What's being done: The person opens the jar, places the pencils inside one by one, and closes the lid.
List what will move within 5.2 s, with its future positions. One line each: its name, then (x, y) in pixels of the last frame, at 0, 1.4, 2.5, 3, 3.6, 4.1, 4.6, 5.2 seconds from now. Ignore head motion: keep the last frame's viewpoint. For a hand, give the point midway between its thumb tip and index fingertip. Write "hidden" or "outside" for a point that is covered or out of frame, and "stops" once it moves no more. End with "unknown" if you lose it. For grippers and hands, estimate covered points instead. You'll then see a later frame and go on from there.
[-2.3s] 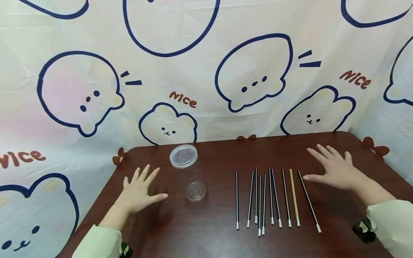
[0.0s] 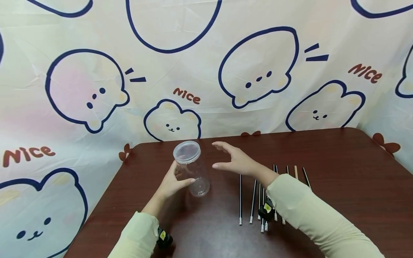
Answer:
right hand: (209, 154) (183, 150) (182, 152) (184, 150) (186, 152) (185, 152) (189, 151) (181, 152)

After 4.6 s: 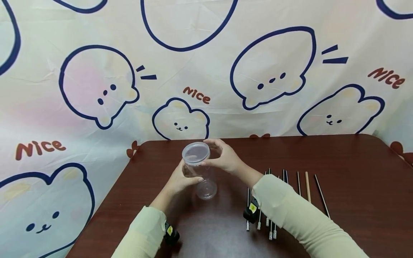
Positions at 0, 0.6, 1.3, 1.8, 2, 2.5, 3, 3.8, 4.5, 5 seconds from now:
right hand: (198, 152) (190, 152) (195, 152) (197, 151) (193, 151) (192, 151) (197, 150) (193, 151) (193, 151) (190, 149)

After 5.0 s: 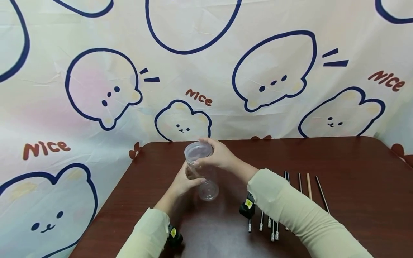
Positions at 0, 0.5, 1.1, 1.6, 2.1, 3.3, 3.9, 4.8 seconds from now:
round translucent jar lid: (198, 151) (205, 147) (218, 154) (221, 178) (224, 217) (235, 254) stops
right hand: (193, 150) (200, 145) (212, 153) (217, 177) (218, 217) (227, 254) (227, 256) (243, 236)

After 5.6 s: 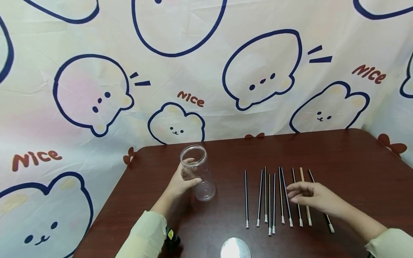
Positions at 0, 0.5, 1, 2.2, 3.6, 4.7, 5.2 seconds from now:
dark striped pencil: (325, 212) (325, 212) (325, 212) (325, 198) (311, 183) (267, 164) (245, 149)
right hand: (286, 193) (301, 181) (308, 181) (312, 189) (302, 171) (261, 151) (239, 137)

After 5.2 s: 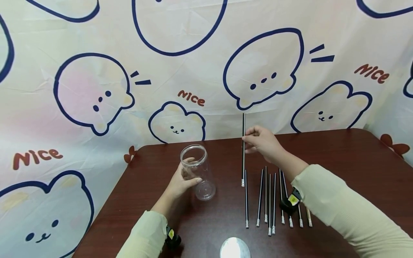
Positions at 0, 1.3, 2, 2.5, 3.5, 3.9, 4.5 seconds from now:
dark striped pencil: (243, 150) (204, 133) (200, 143) (200, 145) (198, 162) (198, 168) (198, 171)
right hand: (239, 136) (204, 122) (196, 123) (196, 119) (186, 140) (185, 147) (185, 143)

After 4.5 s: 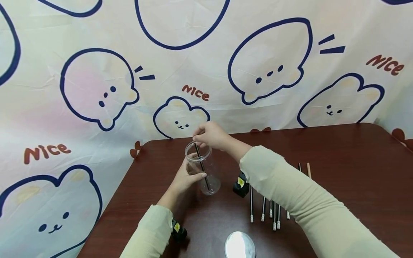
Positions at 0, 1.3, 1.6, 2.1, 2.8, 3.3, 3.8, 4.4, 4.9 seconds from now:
tan wooden pencil: (309, 173) (309, 173) (309, 173) (309, 173) (309, 173) (309, 173) (314, 192) (317, 191) (310, 181)
right hand: (189, 139) (247, 146) (261, 152) (283, 161) (304, 172) (305, 176) (305, 179) (307, 176) (299, 164)

